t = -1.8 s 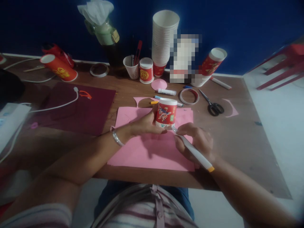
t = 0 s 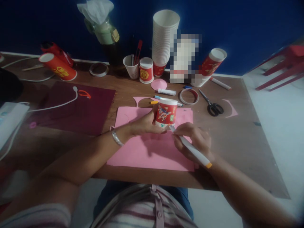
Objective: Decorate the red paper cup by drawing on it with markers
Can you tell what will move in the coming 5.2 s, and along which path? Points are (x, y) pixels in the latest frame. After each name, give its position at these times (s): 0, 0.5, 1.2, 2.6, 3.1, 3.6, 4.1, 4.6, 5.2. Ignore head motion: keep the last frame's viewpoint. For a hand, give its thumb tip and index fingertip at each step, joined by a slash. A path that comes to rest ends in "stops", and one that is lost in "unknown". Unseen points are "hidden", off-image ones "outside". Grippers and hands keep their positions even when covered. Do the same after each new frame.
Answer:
white marker with orange end: (192, 148) (191, 148) (193, 146) (192, 148) (192, 149) (197, 140) (187, 133) (185, 138) (200, 153)
left hand: (171, 131)/(171, 118) (171, 132)/(171, 115) (170, 133)/(172, 115) (170, 131)/(172, 118) (171, 131)/(172, 118) (168, 131)/(171, 110) (165, 130)/(171, 112) (170, 130)/(169, 110) (165, 127)/(169, 107)
right hand: (174, 132)/(175, 136) (174, 132)/(175, 136) (176, 129)/(176, 133) (176, 132)/(176, 135) (176, 132)/(174, 136) (180, 129)/(178, 130) (174, 125)/(174, 126) (176, 128)/(173, 128) (185, 141)/(175, 127)

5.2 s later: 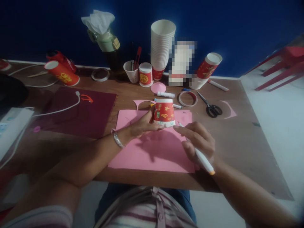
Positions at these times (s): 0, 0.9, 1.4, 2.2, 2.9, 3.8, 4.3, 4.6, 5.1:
white marker with orange end: (199, 154) (191, 151) (190, 150) (191, 152) (192, 151) (190, 152) (188, 151) (189, 152) (193, 152)
left hand: (165, 129)/(169, 109) (166, 131)/(169, 114) (166, 132)/(170, 113) (169, 132)/(171, 116) stops
right hand: (184, 142)/(174, 129) (174, 135)/(175, 138) (174, 134)/(175, 137) (175, 136)/(175, 142) (176, 135)/(176, 140) (174, 136)/(176, 142) (173, 136)/(174, 141) (172, 138)/(174, 143) (176, 135)/(177, 140)

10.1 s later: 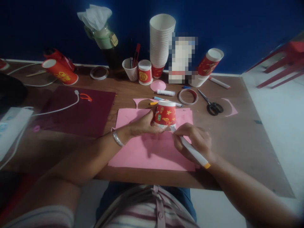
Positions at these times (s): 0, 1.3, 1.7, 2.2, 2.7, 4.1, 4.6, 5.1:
white marker with orange end: (191, 149) (188, 129) (186, 133) (182, 134) (180, 137) (192, 150) stops
left hand: (168, 132)/(172, 113) (162, 127)/(169, 109) (167, 131)/(172, 112) (172, 131)/(170, 113) (172, 130)/(171, 112) (169, 130)/(172, 112) stops
right hand: (176, 132)/(176, 138) (174, 124)/(175, 124) (177, 124)/(177, 128) (177, 126)/(175, 131) (175, 128)/(172, 130) (175, 133)/(175, 137) stops

